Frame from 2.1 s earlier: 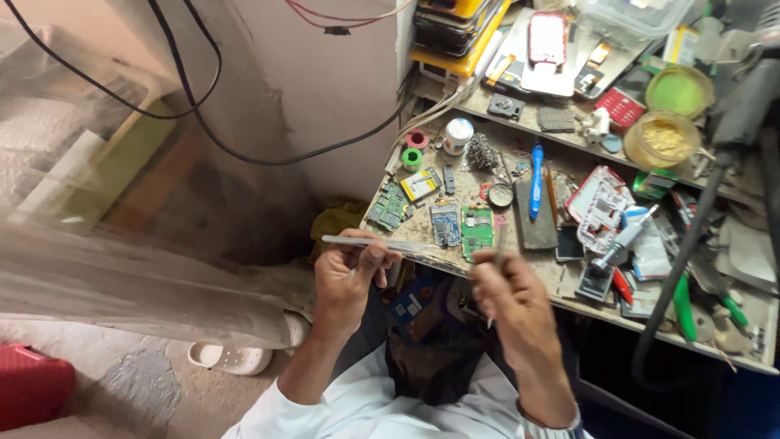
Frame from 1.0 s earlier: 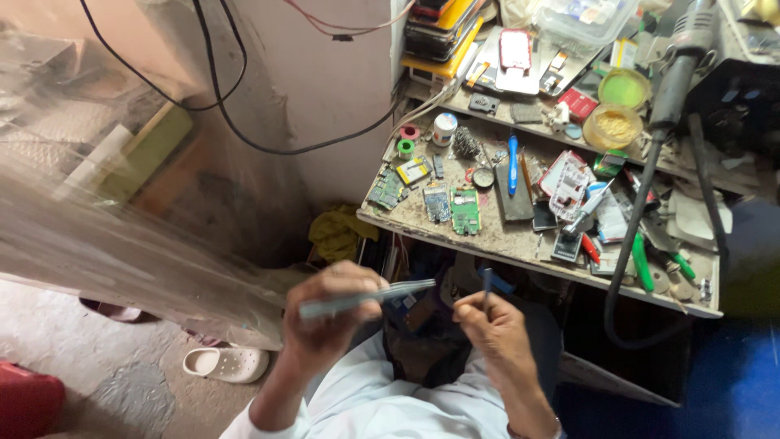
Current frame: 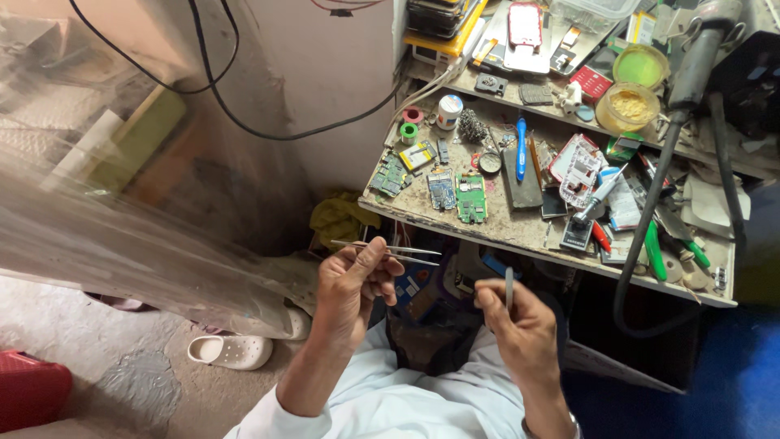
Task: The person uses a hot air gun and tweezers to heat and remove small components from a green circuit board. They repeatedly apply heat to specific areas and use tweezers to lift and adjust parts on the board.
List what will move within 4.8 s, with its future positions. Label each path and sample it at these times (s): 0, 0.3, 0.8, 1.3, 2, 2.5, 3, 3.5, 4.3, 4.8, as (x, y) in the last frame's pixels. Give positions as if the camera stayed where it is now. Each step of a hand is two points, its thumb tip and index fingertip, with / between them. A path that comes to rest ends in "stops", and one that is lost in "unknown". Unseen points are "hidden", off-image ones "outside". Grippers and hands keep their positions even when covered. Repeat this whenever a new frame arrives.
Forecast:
metal tweezers: (388, 250) (395, 262) (373, 258) (366, 214) (389, 206) (393, 208) stops
metal tweezers: (509, 299) (482, 272) (547, 302) (590, 237) (547, 233) stops
left hand: (373, 243)/(385, 259) (388, 255)/(395, 268) (371, 258)/(381, 256) (371, 215)/(365, 205) (409, 212)/(399, 201) stops
right hand: (485, 297)/(479, 288) (461, 278)/(454, 275) (540, 281)/(524, 292) (611, 226)/(567, 238) (529, 224)/(537, 225) stops

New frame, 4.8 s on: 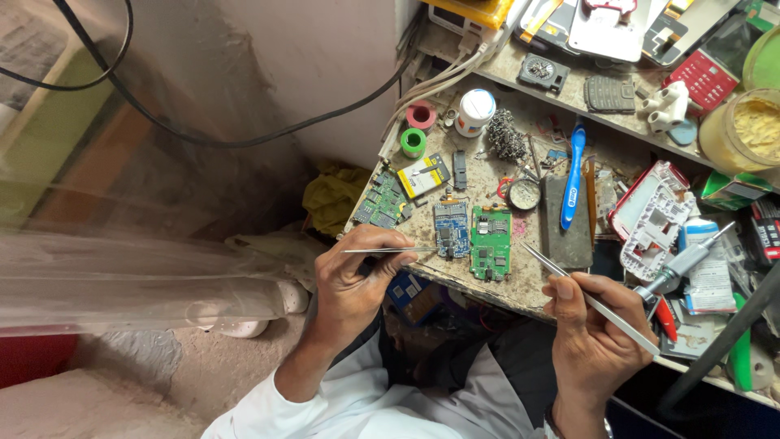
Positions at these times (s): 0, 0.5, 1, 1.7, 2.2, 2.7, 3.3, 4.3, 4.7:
metal tweezers: (389, 251) (388, 247) (379, 236) (385, 234) (382, 241) (387, 249) (381, 249) stops
metal tweezers: (591, 299) (595, 286) (631, 248) (589, 240) (583, 244) stops
right hand: (566, 279)/(581, 277) (569, 278)/(588, 270) (595, 261)/(620, 243) (585, 263)/(593, 252) (551, 305)/(556, 297) (548, 341)/(546, 328) (543, 345)/(540, 333) stops

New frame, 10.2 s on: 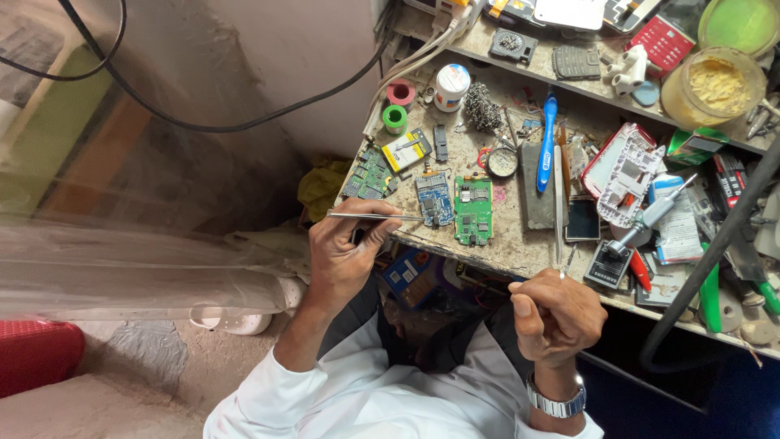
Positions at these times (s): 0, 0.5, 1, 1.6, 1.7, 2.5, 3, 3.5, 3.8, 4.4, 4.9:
metal tweezers: (374, 216) (377, 212) (374, 204) (366, 202) (361, 203) (365, 203) (366, 202) (366, 205) (367, 204) (350, 223) (479, 284)
hot air gun: hidden outside outside outside outside outside outside outside outside outside (652, 302)
left hand: (399, 222)/(392, 209) (400, 218)/(393, 207) (399, 211)/(393, 200) (395, 212)/(388, 200) (392, 210)/(386, 198) (387, 210)/(383, 195) (387, 212)/(383, 195) (390, 214)/(385, 197) (391, 213)/(386, 198) (369, 237)/(393, 226) (613, 358)/(621, 332)
right hand: (523, 290)/(518, 286) (533, 290)/(526, 285) (701, 369)/(681, 351) outside/(779, 365) outside outside outside outside outside outside (594, 363)/(648, 357)

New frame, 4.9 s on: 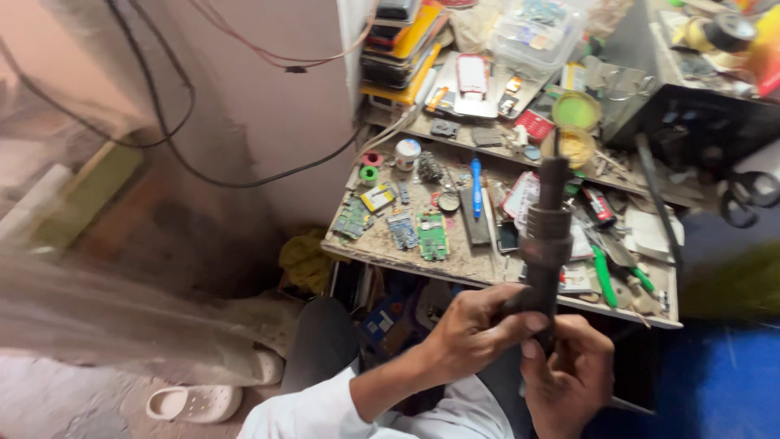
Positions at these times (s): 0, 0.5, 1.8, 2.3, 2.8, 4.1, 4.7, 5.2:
metal tweezers: (436, 281) (537, 319) (356, 258) stops
hot air gun: (544, 268) (547, 292) (459, 199) (456, 197) stops
left hand: (535, 321)/(540, 306) (557, 342)/(556, 330) (367, 262)/(357, 251) stops
right hand: (529, 338)/(564, 326) (535, 381)/(533, 376) (474, 187)/(502, 178) (468, 180)/(491, 179) stops

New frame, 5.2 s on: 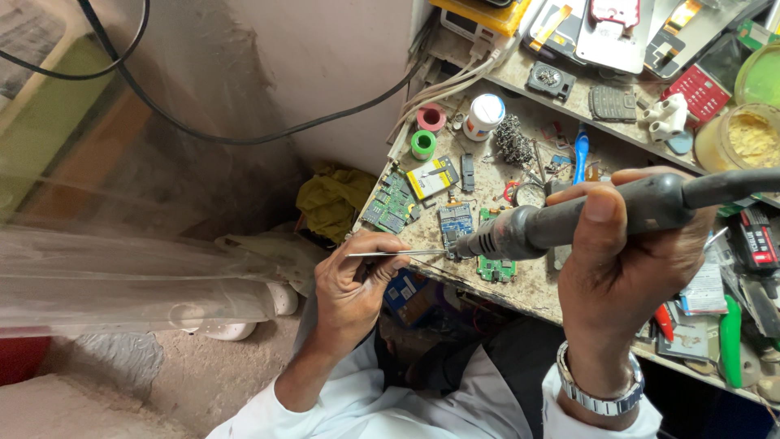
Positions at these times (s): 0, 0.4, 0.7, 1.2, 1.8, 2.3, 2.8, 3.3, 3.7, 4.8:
metal tweezers: (395, 254) (395, 254) (395, 254) (394, 254) (394, 254) (395, 255) (393, 256) (391, 254) (394, 254) (426, 266)
hot air gun: (565, 222) (566, 223) (565, 222) (568, 223) (567, 222) (569, 222) (570, 223) (601, 225) (675, 225) (768, 239)
left hand: (407, 261)/(398, 246) (407, 261)/(397, 245) (406, 261)/(397, 245) (406, 260)/(397, 245) (407, 262)/(397, 246) (407, 262)/(397, 246) (406, 262)/(397, 246) (404, 262)/(396, 248) (406, 262)/(398, 248) (436, 273)/(431, 261)
right hand: (603, 201)/(629, 192) (602, 201)/(631, 191) (602, 200)/(630, 192) (606, 198)/(634, 192) (606, 199)/(631, 192) (608, 199)/(634, 191) (611, 199)/(636, 192) (662, 212)/(665, 194) outside/(713, 234) outside

